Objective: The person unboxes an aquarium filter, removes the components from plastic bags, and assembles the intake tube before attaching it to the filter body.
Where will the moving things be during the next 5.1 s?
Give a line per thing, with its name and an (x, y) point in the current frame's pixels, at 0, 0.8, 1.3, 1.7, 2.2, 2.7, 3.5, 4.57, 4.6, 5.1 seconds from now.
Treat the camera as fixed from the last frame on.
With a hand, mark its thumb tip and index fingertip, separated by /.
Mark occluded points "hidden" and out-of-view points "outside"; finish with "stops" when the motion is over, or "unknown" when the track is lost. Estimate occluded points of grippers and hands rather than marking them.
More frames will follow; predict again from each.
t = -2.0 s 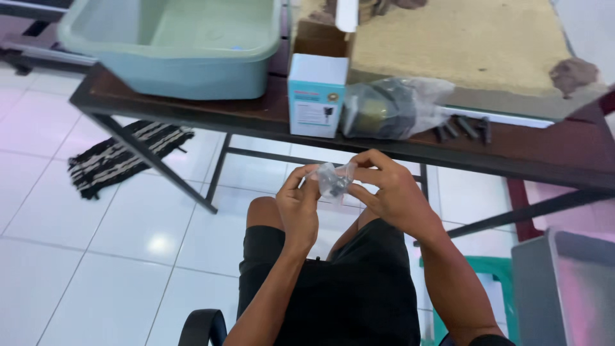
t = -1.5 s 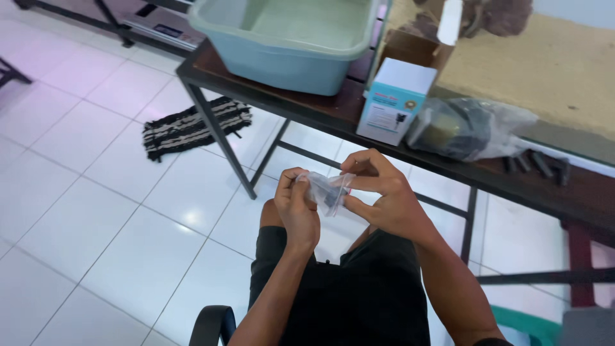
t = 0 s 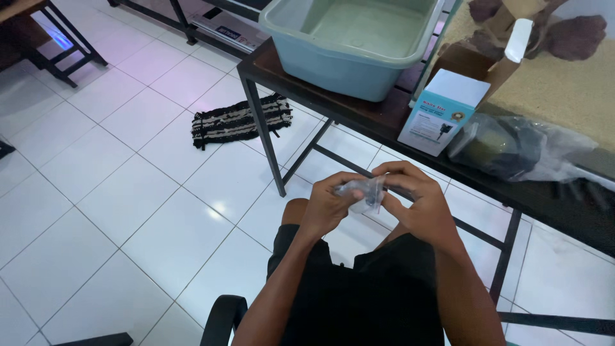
small clear plastic bag: (365, 193) (428, 194) (425, 196) (448, 209) (524, 243) (539, 252) (542, 254) outside outside outside
small black filter fitting: (371, 196) (454, 198) (450, 206) (482, 220) outside outside outside stops
left hand: (368, 189)/(367, 176) (427, 189)/(429, 178) (441, 200)/(443, 177) (463, 202)/(467, 189) (528, 237)/(530, 218) (551, 242)/(543, 224) (549, 244)/(543, 221) outside outside outside
right hand: (378, 196)/(372, 182) (463, 200)/(461, 187) (456, 203)/(446, 191) (485, 217)/(481, 209) outside outside outside outside outside outside

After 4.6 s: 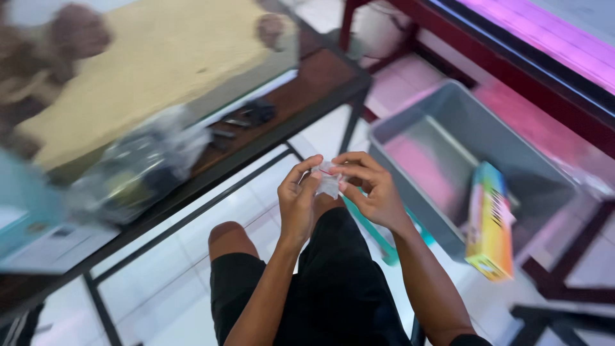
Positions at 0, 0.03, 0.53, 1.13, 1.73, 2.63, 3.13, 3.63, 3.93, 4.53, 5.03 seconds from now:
small clear plastic bag: (326, 180) (335, 180) (406, 184) (338, 177) (191, 201) outside hidden hidden hidden hidden hidden
blue and white cardboard box: (34, 219) (34, 219) (34, 219) (34, 219) (34, 219) outside outside outside stops
large clear plastic bag: (139, 168) (139, 168) (139, 168) (139, 168) (139, 168) (139, 168) (139, 168) (144, 170) (139, 186) (153, 211) (122, 296)
black aquarium filter with cord: (131, 185) (131, 185) (131, 185) (131, 185) (131, 185) (131, 185) (131, 185) (143, 176) (146, 193) (159, 216) (117, 304)
left hand: (320, 176)/(322, 159) (330, 175)/(331, 158) (398, 174)/(392, 171) (336, 174)/(339, 165) (118, 223)/(82, 225) (41, 241)/(27, 252) (24, 236)/outside (112, 230)/(13, 286) (163, 239)/(72, 286) (143, 272)/(102, 254) outside/(72, 302)
right hand: (341, 183)/(331, 170) (348, 183)/(340, 169) (400, 195)/(407, 171) (342, 177)/(338, 167) (205, 210)/(189, 192) outside (91, 180)/(92, 168) (175, 195)/(127, 142) (172, 191)/(138, 174) (178, 213)/(164, 202) (193, 261)/(191, 233)

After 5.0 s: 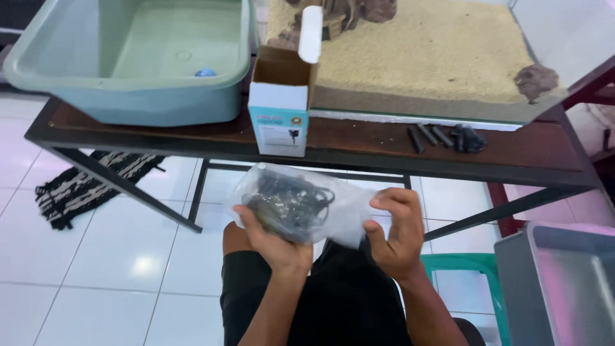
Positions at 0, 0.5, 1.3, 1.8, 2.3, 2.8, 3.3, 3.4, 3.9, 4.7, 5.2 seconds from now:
large clear plastic bag: (303, 205) (269, 219) (294, 214) (305, 214) (317, 210) (361, 177) (367, 138) (369, 135) (365, 147) (330, 177) (359, 195)
black aquarium filter with cord: (283, 206) (259, 220) (286, 214) (315, 227) (375, 257) (452, 240) (456, 235) (450, 230) (438, 172) (375, 138) (375, 137)
left hand: (237, 202)/(264, 181) (206, 215)/(234, 198) (243, 192)/(259, 191) (233, 175)/(254, 183) (231, 159)/(249, 165) (317, 182)/(316, 206) (340, 148)/(372, 144) (349, 143)/(370, 137) (360, 164)/(365, 151) (305, 182)/(320, 181) (339, 177)/(355, 152)
right hand: (366, 223)/(373, 201) (289, 237)/(296, 209) (295, 244)/(303, 202) (321, 255)/(335, 219) (381, 296)/(403, 244) (453, 281)/(486, 241) (460, 277)/(488, 237) (454, 270)/(483, 233) (426, 207)/(471, 170) (386, 160)/(398, 112) (393, 150)/(396, 105)

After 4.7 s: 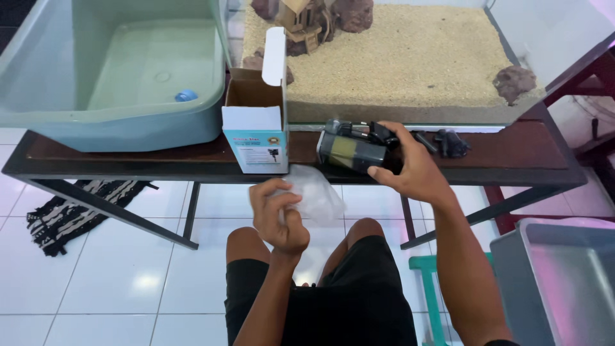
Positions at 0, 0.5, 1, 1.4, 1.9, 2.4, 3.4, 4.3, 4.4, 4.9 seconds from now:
blue and white cardboard box: (257, 127) (257, 127) (257, 127) (257, 127) (253, 141) (140, 237) outside (102, 307) (122, 289) (248, 231)
large clear plastic bag: (312, 195) (343, 211) (335, 215) (321, 207) (290, 184) (174, 270) hidden hidden hidden hidden
left hand: (288, 202)/(302, 200) (322, 193)/(336, 167) (308, 202)/(302, 168) (276, 164)/(195, 145) (256, 167)/(246, 164) (185, 250)/(184, 261) (126, 344)/(155, 327) (163, 306)/(178, 302) (175, 301)/(194, 293) (304, 266)/(308, 264)
right hand: (369, 172)/(378, 123) (375, 162)/(374, 118) (341, 230)/(347, 172) (331, 210)/(312, 198) (293, 198)/(282, 182) (189, 272)/(152, 286) (124, 307)/(91, 312) (141, 295)/(138, 301) (165, 279)/(168, 284) (288, 233)/(282, 237)

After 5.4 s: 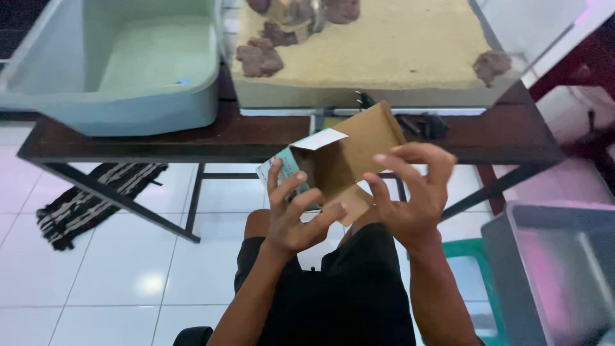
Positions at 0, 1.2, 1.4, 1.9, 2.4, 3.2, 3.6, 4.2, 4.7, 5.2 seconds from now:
blue and white cardboard box: (312, 171) (425, 198) (414, 201) (465, 202) (553, 230) (558, 301) (575, 299) stops
black aquarium filter with cord: (332, 121) (332, 121) (332, 121) (332, 121) (332, 121) (332, 121) (332, 121) (332, 121) (332, 121) (339, 134)
left hand: (343, 203)/(345, 208) (386, 191)/(405, 165) (382, 226)/(401, 162) (458, 194)/(453, 151) (543, 204)/(560, 180) (532, 303)/(570, 281) (602, 271)/(613, 266) (524, 193)/(536, 182) (394, 148)/(397, 133) (335, 153)/(307, 112)
right hand: (361, 175)/(378, 154) (408, 244)/(408, 198) (393, 240)/(391, 200) (433, 240)/(500, 183) (515, 250)/(605, 237) (541, 301)/(585, 296) (600, 285)/outside (512, 205)/(535, 193) (403, 153)/(416, 135) (342, 159)/(346, 106)

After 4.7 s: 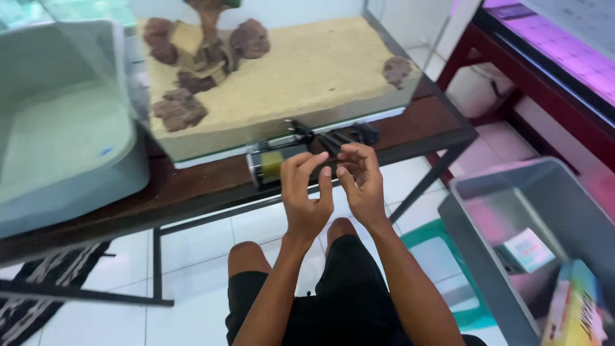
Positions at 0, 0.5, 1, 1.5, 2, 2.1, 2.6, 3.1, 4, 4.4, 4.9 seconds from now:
black aquarium filter with cord: (277, 163) (276, 163) (276, 183) (249, 269) (190, 317) (178, 321) (234, 274) (275, 230) (288, 166) stops
left hand: (326, 167)/(325, 153) (278, 182)/(239, 150) (294, 204)/(242, 166) (240, 263)/(209, 241) (184, 316)/(142, 273) (166, 324)/(126, 275) (247, 267)/(210, 237) (287, 225)/(260, 197) (292, 162)/(282, 141) (293, 153)/(285, 137) (292, 153)/(284, 138)
right hand: (339, 166)/(346, 147) (286, 185)/(275, 136) (278, 192)/(289, 170) (303, 296)/(324, 224) (307, 271)/(303, 233) (306, 260)/(302, 222) (315, 264)/(305, 212) (320, 209)/(313, 208) (375, 139)/(374, 132) (363, 139)/(362, 130) (360, 143)/(366, 140)

